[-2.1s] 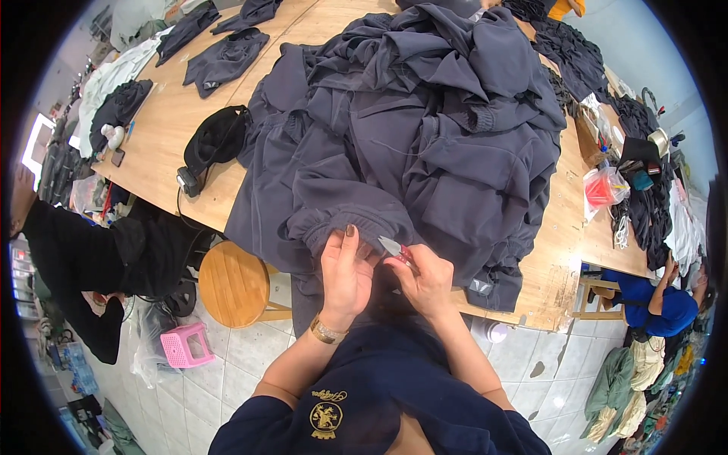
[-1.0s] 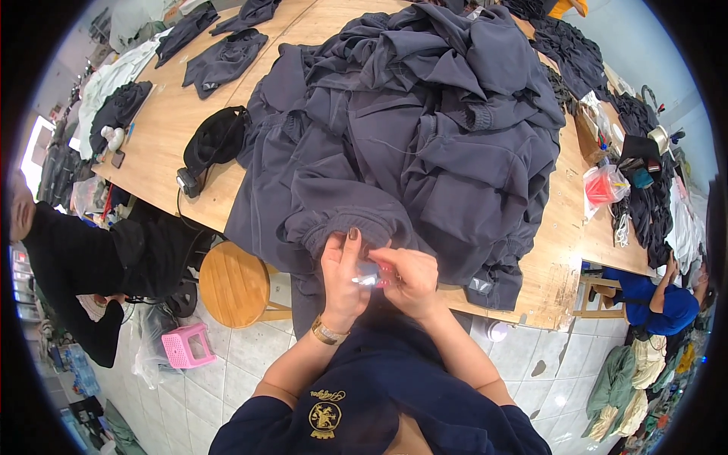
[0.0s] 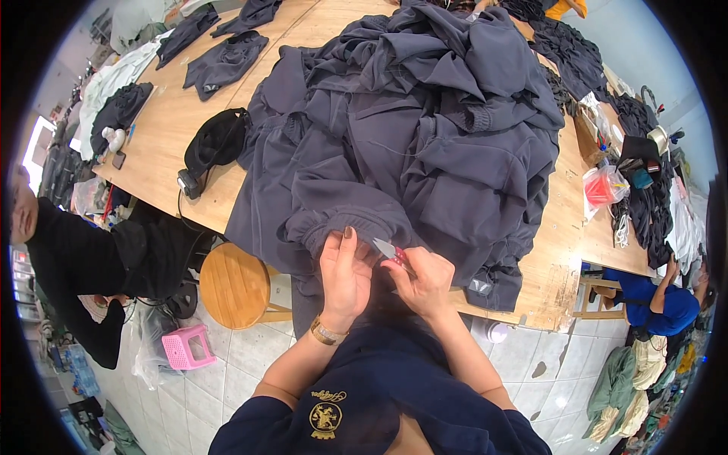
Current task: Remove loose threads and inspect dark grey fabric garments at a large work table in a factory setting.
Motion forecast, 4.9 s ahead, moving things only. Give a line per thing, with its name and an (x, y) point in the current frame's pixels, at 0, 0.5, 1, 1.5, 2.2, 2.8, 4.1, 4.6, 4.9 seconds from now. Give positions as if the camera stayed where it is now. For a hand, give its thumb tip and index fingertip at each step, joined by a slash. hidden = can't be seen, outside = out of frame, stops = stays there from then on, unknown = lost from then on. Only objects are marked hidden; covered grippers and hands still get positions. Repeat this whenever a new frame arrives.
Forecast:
red-handled thread snips: (392, 253) (395, 249) (378, 275) (400, 239) (399, 252) stops
left hand: (345, 232)/(356, 225) (353, 234)/(359, 227) (358, 238)/(361, 228) (359, 239)/(362, 230) (342, 230)/(353, 223) (346, 233)/(355, 224) (349, 234)/(356, 227) stops
right hand: (384, 263)/(402, 259) (386, 260)/(407, 260) (381, 259)/(380, 244) (382, 248)/(390, 241) (389, 264)/(401, 260) stops

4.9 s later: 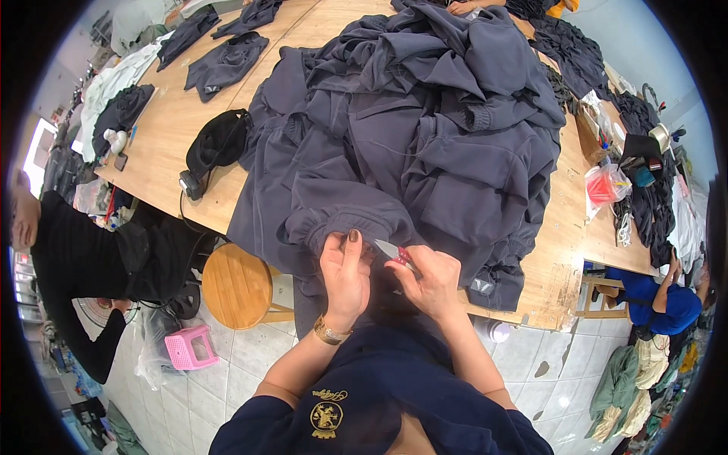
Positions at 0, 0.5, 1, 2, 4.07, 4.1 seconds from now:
red-handled thread snips: (395, 253) (408, 238) (426, 223) (444, 227) (381, 233) (385, 232)
dark grey trousers with elastic cuffs: (350, 222) (355, 221) (370, 228) (367, 240) (343, 231) (343, 231)
left hand: (354, 233)/(358, 225) (349, 231)/(361, 224) (359, 226)/(370, 222) (314, 212)/(338, 209) (357, 252)/(333, 238) (357, 251)/(332, 238)
right hand: (387, 266)/(406, 258) (392, 246)/(404, 236) (408, 245)/(402, 240) (427, 241)/(416, 233) (368, 235)/(380, 246) (371, 234)/(381, 246)

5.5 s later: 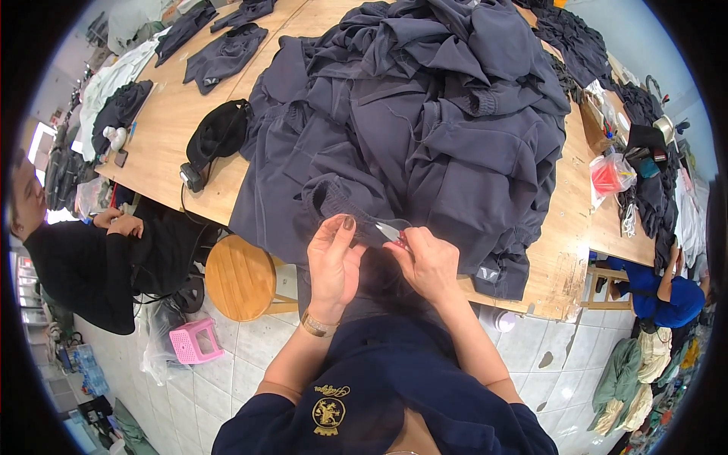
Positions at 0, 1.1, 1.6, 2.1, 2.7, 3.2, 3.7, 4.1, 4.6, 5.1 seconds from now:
red-handled thread snips: (394, 235) (390, 216) (404, 213) (392, 219) (383, 219) (389, 217) (392, 219) (414, 200) (402, 211) (420, 221)
dark grey trousers with elastic cuffs: (355, 213) (355, 194) (360, 197) (351, 195) (350, 193) (346, 196) (342, 186) (348, 195) (354, 190) (362, 200)
left hand: (345, 224)/(346, 216) (354, 206)/(357, 200) (353, 208)/(355, 193) (357, 212)/(354, 206) (357, 209)/(357, 208) (362, 212)/(361, 209) (345, 212)/(353, 190) (373, 224)/(369, 201) (383, 226)/(381, 212) (385, 224)/(383, 219)
right hand: (387, 247)/(406, 240) (388, 227)/(409, 225) (397, 224)/(414, 221) (387, 231)/(406, 227) (380, 230)/(400, 229) (386, 228)/(405, 227) (378, 223)/(386, 208) (392, 208)/(392, 213) (390, 215)/(391, 217) (393, 223)/(397, 225)

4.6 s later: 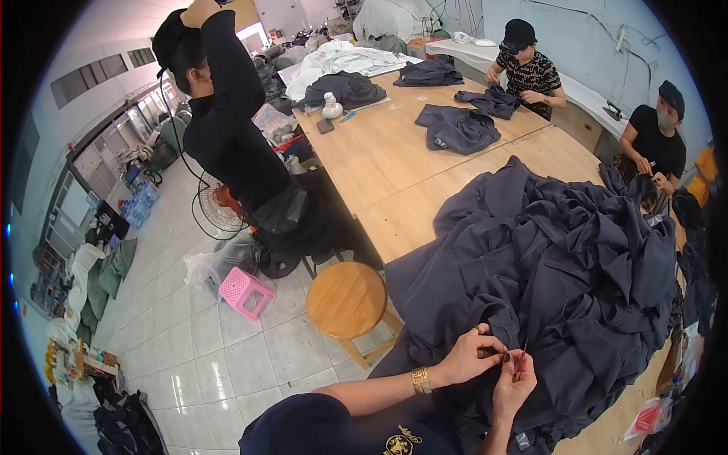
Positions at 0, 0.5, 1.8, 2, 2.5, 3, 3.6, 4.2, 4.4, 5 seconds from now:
red-handled thread snips: (519, 358) (525, 373) (493, 362) (485, 359) (511, 379) (511, 375) (504, 376) (496, 379) (490, 375) (492, 367)
dark grey trousers with elastic cuffs: (500, 321) (502, 332) (495, 332) (485, 326) (492, 328) (494, 328) stops
left hand: (497, 359)/(504, 349) (500, 359)/(502, 354) (481, 346)/(482, 344) (474, 346)/(476, 346) (488, 353)/(492, 349) (493, 362)/(498, 356) (487, 374)/(496, 366) (481, 337)/(487, 334) stops
right hand: (510, 355)/(508, 357) (509, 362)/(510, 365) (485, 367)/(496, 377) (482, 366)/(492, 375) (496, 372)/(510, 370) (502, 363)/(502, 367) (497, 372)/(499, 373) (487, 378)/(494, 383) (481, 375)/(492, 384) (484, 369)/(494, 379)

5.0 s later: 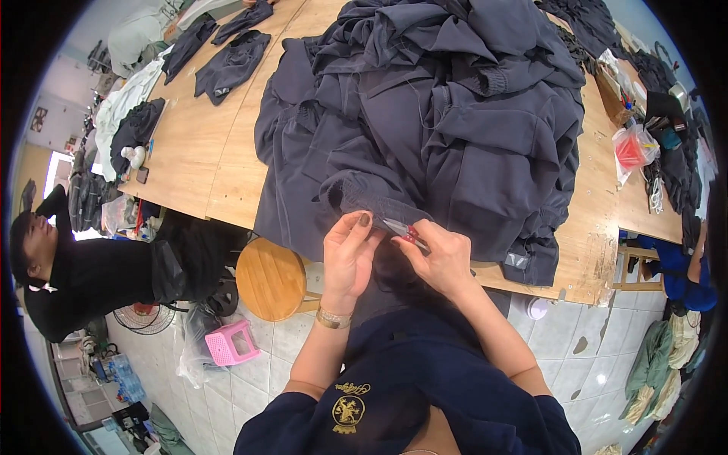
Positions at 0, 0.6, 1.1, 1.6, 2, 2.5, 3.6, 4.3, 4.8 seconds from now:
red-handled thread snips: (404, 232) (421, 211) (481, 193) (425, 207) (404, 220) (436, 209) (428, 211) (403, 217) (398, 217)
left hand: (363, 220)/(366, 215) (358, 216)/(363, 199) (374, 223)/(362, 191) (387, 226)/(365, 193) (394, 230)/(374, 198) (384, 225)/(367, 197) (390, 229)/(381, 208) (392, 225)/(370, 213) (392, 223)/(399, 227)
right hand: (398, 241)/(419, 239) (402, 225)/(417, 211) (459, 189)/(454, 190) (418, 216)/(418, 206) (411, 227)/(413, 214) (419, 219)/(416, 219) (416, 224)/(417, 217) (408, 228)/(416, 213) (406, 226)/(413, 215)

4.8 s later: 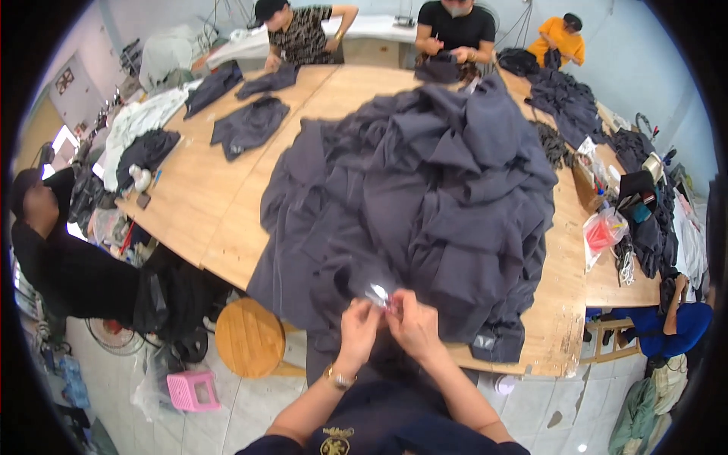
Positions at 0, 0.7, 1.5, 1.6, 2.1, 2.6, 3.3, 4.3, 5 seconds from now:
red-handled thread snips: (382, 299) (404, 304) (399, 306) (399, 306) (400, 305) (397, 306) (402, 303) (437, 288) (425, 288)
left hand: (376, 304)/(381, 307) (360, 288)/(377, 285) (361, 290)/(376, 289) (362, 289)/(376, 290) (363, 293)/(378, 292) (362, 294)/(376, 294) (363, 293)/(377, 296) (375, 296)/(379, 302) (385, 309)/(389, 300)
right hand: (388, 307)/(396, 298) (392, 312)/(410, 309) (392, 315)/(411, 312) (392, 317)/(410, 312) (390, 314)/(410, 313) (390, 314)/(409, 314) (392, 312)/(412, 311) (410, 290)/(417, 288) (405, 295)/(405, 294)

